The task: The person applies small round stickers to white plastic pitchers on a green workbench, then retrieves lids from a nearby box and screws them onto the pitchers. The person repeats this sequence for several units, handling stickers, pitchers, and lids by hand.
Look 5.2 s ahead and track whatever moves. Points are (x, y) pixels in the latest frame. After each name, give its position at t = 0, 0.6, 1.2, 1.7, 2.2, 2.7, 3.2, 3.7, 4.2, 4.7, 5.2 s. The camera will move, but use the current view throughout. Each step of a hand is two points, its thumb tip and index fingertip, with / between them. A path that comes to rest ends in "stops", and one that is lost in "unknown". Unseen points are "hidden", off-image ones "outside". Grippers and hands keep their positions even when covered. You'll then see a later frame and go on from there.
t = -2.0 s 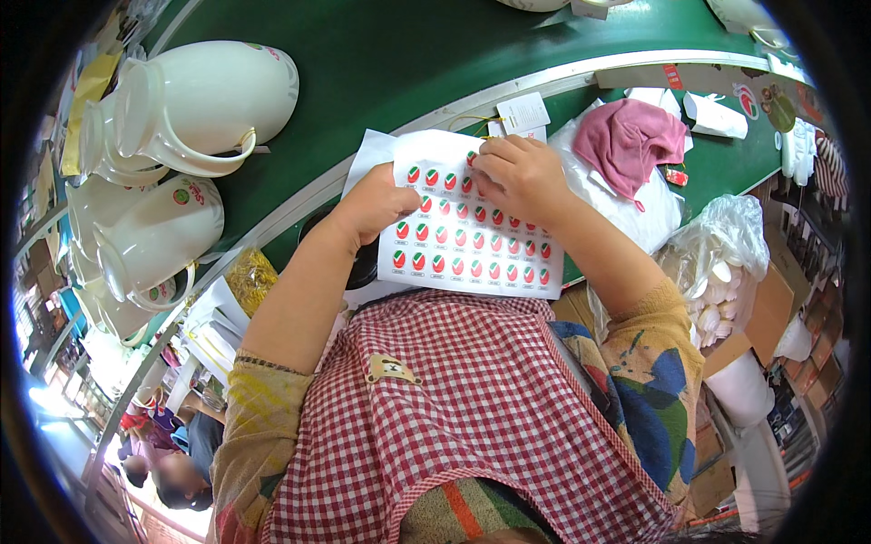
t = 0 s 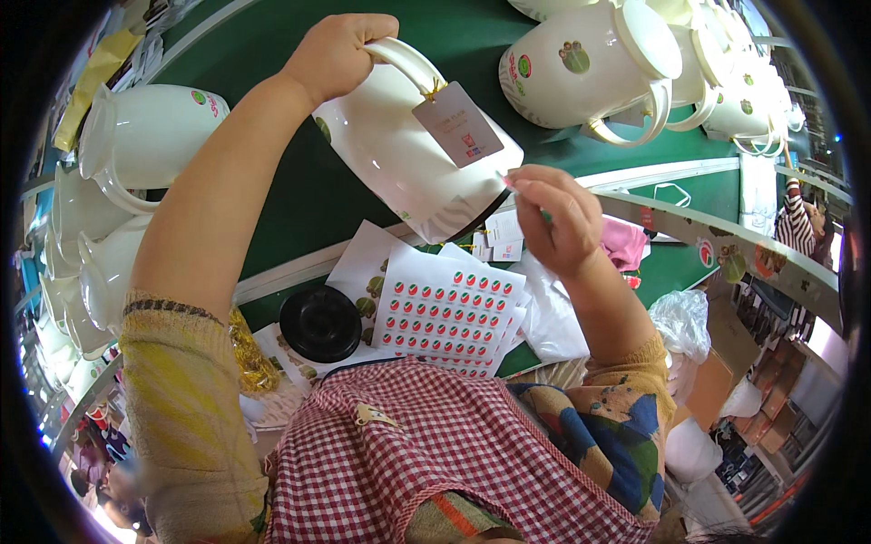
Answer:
white plastic pitcher: (415, 147) (424, 154) (427, 153) (429, 152) (435, 148) outside hidden hidden hidden hidden hidden
small round sticker: (506, 180) (509, 156) (482, 155) (482, 153) (486, 150) hidden hidden hidden hidden hidden hidden
left hand: (364, 56)/(372, 56) (368, 57)/(383, 54) (372, 55)/(388, 51) (376, 55)/(392, 54) (380, 54)/(392, 52) outside unknown
right hand: (515, 188)/(522, 182) (518, 171)/(521, 161) (504, 173)/(492, 155) (508, 173)/(494, 155) (494, 196)/(495, 132) (509, 266)/(502, 250) (489, 307)/(490, 289) (476, 305)/(481, 287) (465, 310)/(474, 297) (467, 305)/(471, 299) (480, 288)/(479, 286)

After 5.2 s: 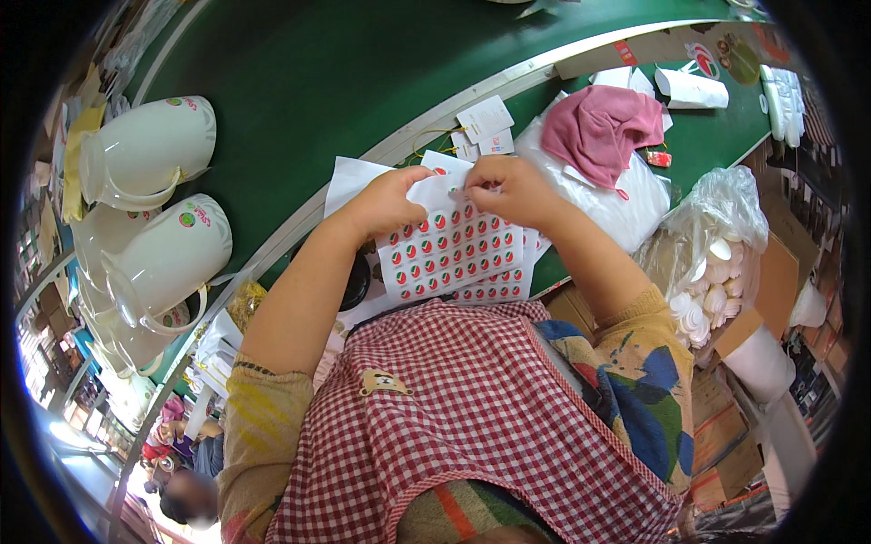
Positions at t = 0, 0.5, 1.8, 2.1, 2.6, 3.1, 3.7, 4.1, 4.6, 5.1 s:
white plastic pitcher: (150, 150) (149, 154) (318, 111) (323, 112) (326, 110) (325, 108) (301, 79) outside hidden hidden
small round sticker: (456, 193) (488, 164) (326, 60) (318, 65) (326, 64) (331, 62) (331, 55) hidden hidden hidden
left hand: (422, 217)/(438, 186) (125, 209)/(129, 178) (229, 60)/(240, 49) (238, 59)/(246, 48) (242, 54)/(248, 46) (244, 49)/(250, 43) (215, 31)/(220, 26) outside (396, 186)/(393, 167) (442, 220)/(449, 201)
right hand: (475, 194)/(475, 193) (496, 165)/(494, 167) (361, 66)/(342, 56) (356, 71)/(331, 61) (363, 72)/(337, 64) (376, 77)/(346, 62) (430, 30)/(413, 7) (490, 159)/(477, 147) (489, 226)/(482, 203) (469, 222)/(474, 196)

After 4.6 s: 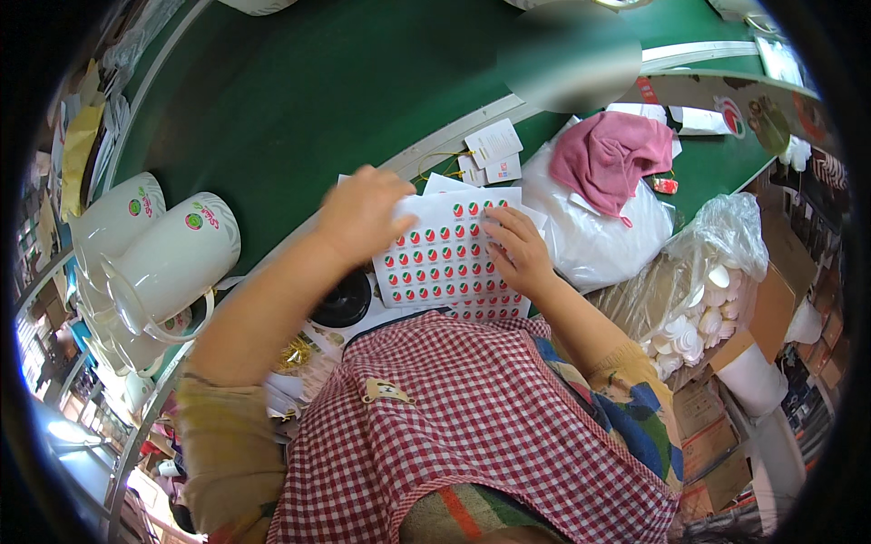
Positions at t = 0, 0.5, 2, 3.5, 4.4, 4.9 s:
white plastic pitcher: (170, 261) (170, 261) (170, 261) (293, 166) (313, 147) (311, 154)
small round sticker: (457, 211) (460, 210) (462, 213) (325, 169) (365, 108) (351, 121)
left hand: (402, 208)/(399, 187) (446, 242)/(454, 221) (445, 242)/(450, 229) (232, 109)/(224, 113) (248, 83)/(253, 80) (248, 89)/(256, 79)
right hand: (493, 247)/(487, 225) (473, 244)/(480, 220) (471, 230)/(473, 225) (360, 181)/(355, 176) (389, 116)/(375, 106) (383, 133)/(364, 116)

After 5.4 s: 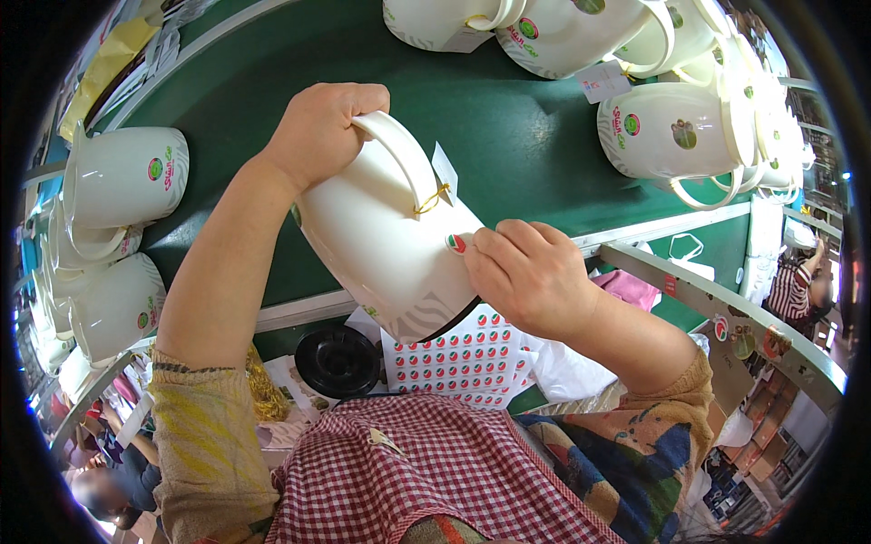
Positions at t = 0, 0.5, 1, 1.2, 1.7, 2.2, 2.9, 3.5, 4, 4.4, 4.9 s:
white plastic pitcher: (392, 238) (395, 245) (585, 131) (607, 126) stops
white threaded lid: hidden hidden hidden hidden hidden hidden (574, 428) (578, 411) (588, 420) (598, 445) (595, 464)
left hand: (353, 129)/(369, 126) (362, 132)/(373, 132) (583, 256)/(583, 251) (586, 211)/(586, 208) (462, 289)/(512, 294) (386, 400)/(413, 395) (556, 434)/(596, 415) (563, 413)/(572, 402) (595, 424)/(588, 409) (587, 436)/(590, 432) (579, 466)/(584, 448)
right hand: (486, 276)/(483, 259) (456, 318)/(462, 237) (535, 249)/(527, 211) (526, 202)/(530, 178) (507, 294)/(504, 266) (580, 482)/(584, 474) (544, 423)/(577, 418) (555, 412)/(580, 413) (563, 414)/(581, 413) (576, 446)/(601, 443) (557, 459)/(605, 448)

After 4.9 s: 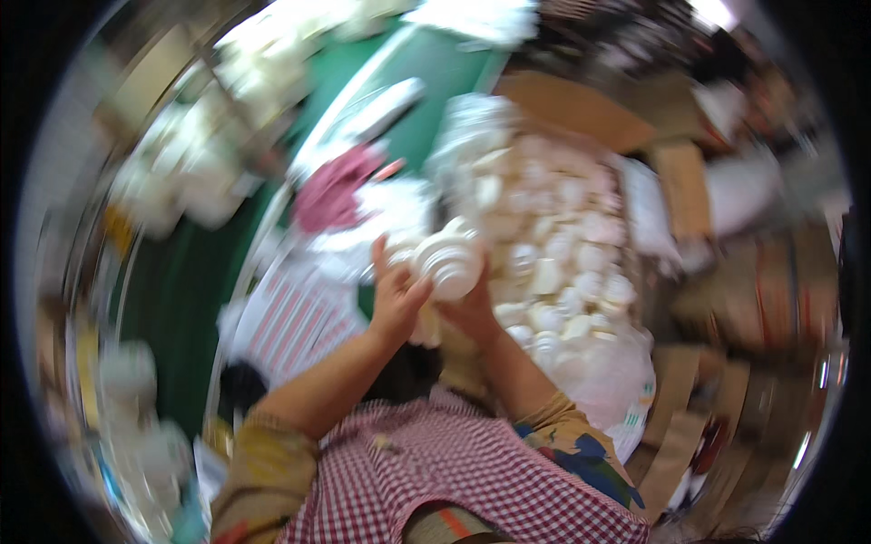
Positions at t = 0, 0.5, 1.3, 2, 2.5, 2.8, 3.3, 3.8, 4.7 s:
white threaded lid: (448, 265) (250, 360) (190, 453) (137, 471) (132, 464) stops
white threaded lid: hidden hidden (214, 318) (97, 370) stops
white threaded lid: hidden hidden (235, 390) (235, 390) (231, 389) (255, 380) (120, 488) (114, 471) (111, 463)
white threaded lid: hidden hidden (244, 351) (244, 351) (244, 351) (264, 352) (190, 334) (151, 450) (163, 396)
white threaded lid: hidden hidden (274, 405) (274, 405) (274, 405) (274, 405) (274, 405) (285, 403) (305, 399)
left hand: (428, 283)/(427, 270) (245, 375)/(236, 367) (181, 466)/(178, 455) (152, 470)/(134, 461) (214, 412)/(196, 385) (257, 403)/(238, 373) (118, 495)/(114, 491) (113, 470)/(107, 477) (185, 392)/(165, 385)
right hand: (431, 306)/(475, 247) (268, 380)/(249, 336) (226, 323)/(217, 298) (108, 377)/(87, 362) (137, 369)/(126, 357) (278, 358)/(255, 341) (208, 339)/(191, 319) (107, 431)/(102, 425) (315, 409)/(299, 383)

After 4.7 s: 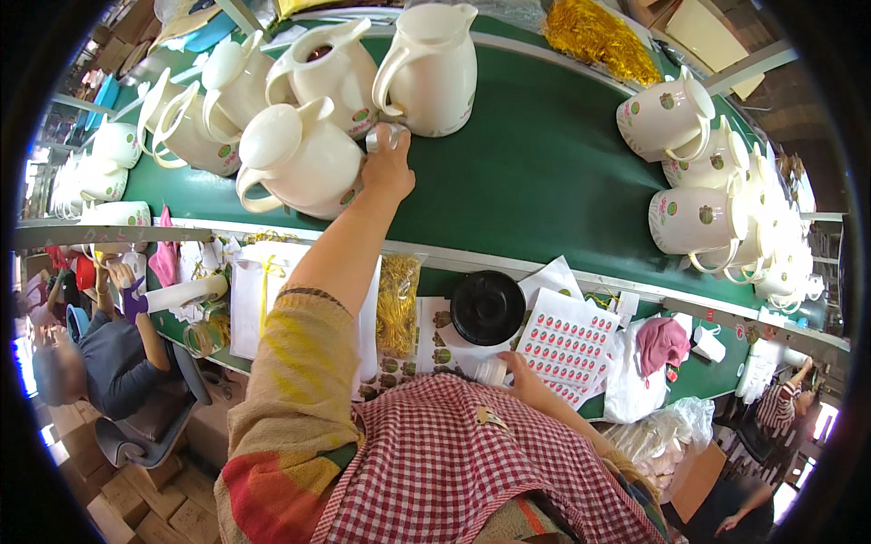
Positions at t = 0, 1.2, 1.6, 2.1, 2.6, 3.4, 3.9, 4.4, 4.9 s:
white plastic pitcher: (433, 75) (433, 75) (433, 75) (410, 73) (515, 139) (522, 158) stops
white threaded lid: (431, 23) (431, 23) (431, 23) (388, 24) (531, 93) (591, 147) (606, 148) (585, 140) (587, 132)
white threaded lid: (386, 139) (157, 117) (157, 102) hidden hidden (180, 115) stops
white threaded lid: (489, 370) (314, 51) (313, 50) (313, 50) (313, 50) (313, 50) (313, 50) (313, 50) hidden
left hand: (409, 175)/(402, 137) (150, 119)/(143, 115) (155, 108)/(146, 103) (372, 91)/(354, 83) (479, 153)/(467, 130) (511, 187)/(494, 188) (503, 181)/(485, 180) (500, 180)/(482, 179) (507, 177)/(495, 178)
right hand: (488, 391)/(500, 355) (306, 73)/(302, 38) (523, 110)/(525, 94) (551, 322)/(548, 307) (610, 236)/(620, 209) (596, 180)/(570, 115) (617, 180)/(591, 114) (597, 168)/(560, 119) (571, 156)/(565, 94)

